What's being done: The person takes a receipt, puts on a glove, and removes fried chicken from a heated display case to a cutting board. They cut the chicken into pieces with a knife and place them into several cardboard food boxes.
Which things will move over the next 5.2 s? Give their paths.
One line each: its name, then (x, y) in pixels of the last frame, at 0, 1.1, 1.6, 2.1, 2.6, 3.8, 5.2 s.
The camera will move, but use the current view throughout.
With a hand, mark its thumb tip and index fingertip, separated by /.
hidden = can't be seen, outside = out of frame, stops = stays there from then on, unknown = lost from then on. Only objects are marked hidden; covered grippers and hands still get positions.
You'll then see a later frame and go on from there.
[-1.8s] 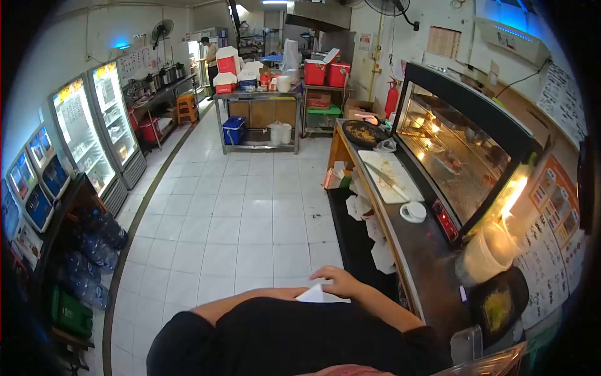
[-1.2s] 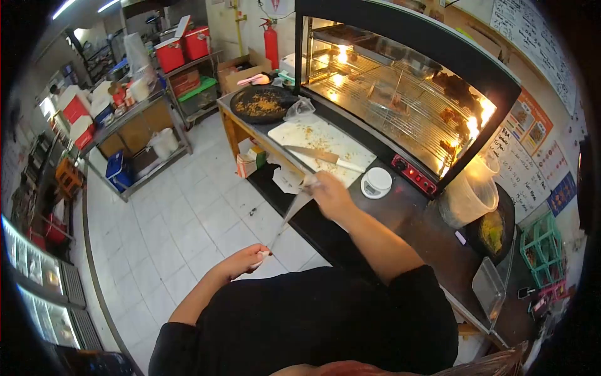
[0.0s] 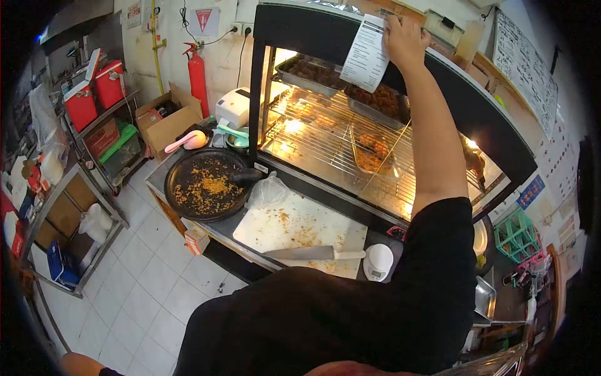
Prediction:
sliding glass display door: (455, 174) (455, 174) (455, 174) (455, 174) (455, 174) (455, 174) (438, 184)
left hand: outside outside outside (154, 374)/(127, 370) (179, 198)/(184, 177) (359, 245)/(360, 229) (351, 235)/(348, 231)
right hand: (390, 29)/(388, 19) (383, 27)/(389, 16) (316, 197)/(311, 191) (262, 204)/(263, 201) (292, 159)/(269, 151) (385, 189)/(373, 168) (466, 206)/(468, 210)

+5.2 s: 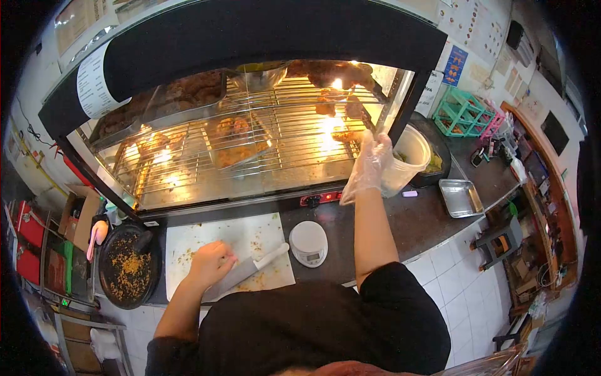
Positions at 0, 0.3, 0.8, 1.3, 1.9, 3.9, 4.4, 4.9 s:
sliding glass display door: (321, 127) (262, 129) (218, 146) stops
left hand: (235, 260)/(229, 257) (229, 263)/(223, 260) (220, 268)/(214, 266) (209, 278)/(203, 276) (195, 300)/(190, 298) (210, 299)/(203, 299) (215, 305)/(208, 303) (214, 309)/(207, 308)
right hand: (367, 134)/(376, 136) (341, 132)/(342, 126) (312, 76)/(320, 62) (324, 76)/(327, 62) (324, 69)/(327, 60) (345, 62)/(331, 56) (323, 91)/(329, 78) (327, 87)/(328, 75)

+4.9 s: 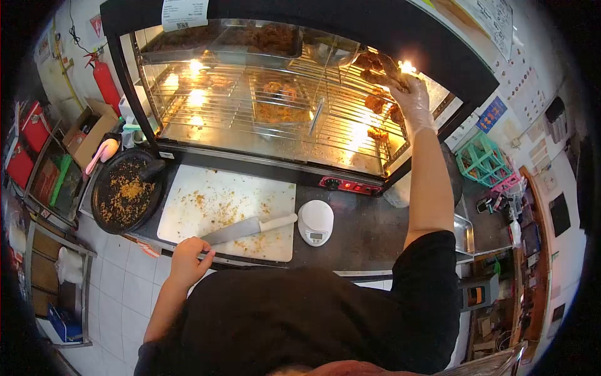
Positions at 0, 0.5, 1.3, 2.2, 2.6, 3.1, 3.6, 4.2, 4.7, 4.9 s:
long fried chicken piece: (392, 72) (389, 74) (216, 190) (192, 202) stops
curved fried chicken piece: hidden hidden (253, 196) (241, 208) stops
slender fried chicken piece: hidden hidden hidden hidden hidden hidden hidden hidden (417, 81) (401, 76)
left hand: (212, 254)/(206, 250) (214, 250)/(208, 246) (137, 237)/(134, 233) (126, 236)/(124, 232) (128, 233)/(126, 230) (169, 222)/(164, 220) (192, 241)/(187, 239) (201, 247)/(196, 244) (210, 252)/(204, 250) (204, 255)/(199, 252)
right hand: (391, 86)/(395, 76) (386, 95)/(392, 86) (214, 200)/(218, 186) (203, 188)/(212, 190) (218, 185)/(232, 172) (398, 95)/(404, 86) (389, 57)/(404, 44) (397, 66)/(404, 55) (404, 74)/(405, 74) (412, 87)/(417, 81)

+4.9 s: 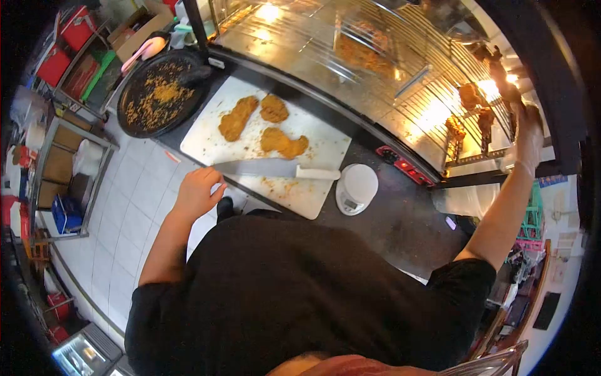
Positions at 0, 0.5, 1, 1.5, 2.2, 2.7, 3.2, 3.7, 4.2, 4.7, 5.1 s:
large knife with white handle: (277, 168) (277, 168) (277, 168) (276, 171) (298, 161) (354, 166) (315, 173) (298, 187) (294, 182) (318, 183) (313, 186)
curved fried chicken piece: (284, 144) (284, 144) (284, 144) (284, 144) (284, 144) (283, 145) (295, 173) (293, 163) stops
slender fried chicken piece: (506, 87) (312, 159) (273, 131) (243, 111) stops
left hand: (223, 188)/(218, 184) (199, 161)/(195, 157) (150, 139)/(147, 135) (141, 130)/(140, 127) (161, 156)/(158, 151) (258, 152)/(265, 131) (283, 189)/(282, 159) (321, 163)/(332, 141) (320, 157)/(331, 133) (340, 163)/(346, 143) (337, 163)/(349, 141)
right hand: (518, 108)/(523, 104) (334, 162)/(332, 152) (212, 105)/(216, 93) (273, 174)/(271, 164) (303, 174)/(302, 168) (346, 207)/(350, 209) (307, 208)/(313, 213) (296, 209)/(298, 210) (295, 204)/(297, 205) (322, 205)/(325, 207) (315, 205)/(317, 206)

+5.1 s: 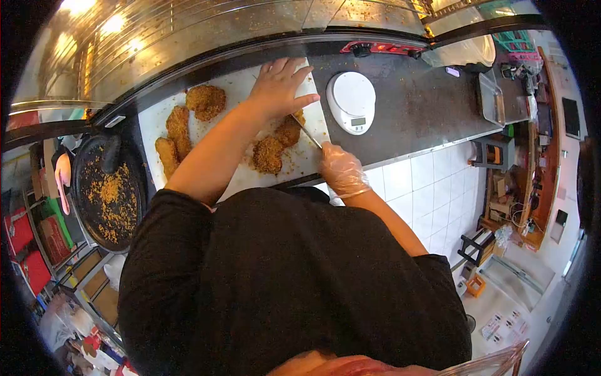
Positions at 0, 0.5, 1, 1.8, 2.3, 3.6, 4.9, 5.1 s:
large knife with white handle: (304, 129) (292, 137) (281, 157) (270, 166) (268, 160) (307, 127) (238, 161) (237, 159)
round fried chicken piece: (206, 102) (206, 102) (206, 102) (206, 102) (206, 102) (207, 107) (232, 163) (232, 163)
left hand: (315, 100)/(308, 66) (299, 109)/(293, 80) (286, 132)/(272, 96) (268, 146)/(254, 105) (261, 141)/(245, 104) (197, 126)/(205, 91) (260, 130)/(257, 99) (262, 130)/(259, 94)
right hand: (326, 155)/(328, 155) (317, 164)/(318, 162) (313, 179)/(317, 179) (310, 181)/(311, 180) (305, 174)/(307, 173) (330, 171)/(338, 173) (260, 194)/(262, 194) (263, 191)/(266, 191)

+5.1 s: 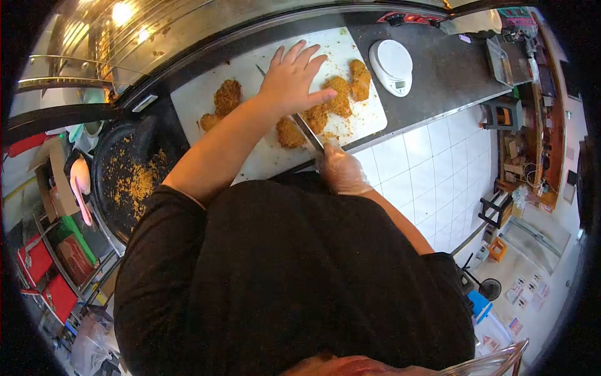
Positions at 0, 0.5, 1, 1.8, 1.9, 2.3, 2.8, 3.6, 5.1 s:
large knife with white handle: (300, 123) (324, 118) (323, 119) (310, 122) (308, 127) (295, 133) (289, 142) (337, 120) (355, 107)
slender fried chicken piece: (227, 98) (227, 98) (227, 98) (227, 98) (227, 98) (227, 98) (227, 98) (227, 98) (262, 122)
left hand: (330, 91)/(323, 57) (345, 88)/(332, 57) (343, 94)/(338, 55) (327, 94)/(320, 58) (328, 99)/(320, 56) (310, 108)/(304, 74) (305, 113)/(297, 71) (288, 151)/(308, 103) (248, 136)/(243, 106)
right hand: (327, 155)/(329, 155) (348, 148)/(350, 148) (346, 148)/(347, 147) (332, 151)/(333, 147) (331, 159)/(333, 156) (319, 165)/(322, 164) (317, 173)/(319, 174) (351, 168)/(354, 170) (363, 157)/(365, 164)

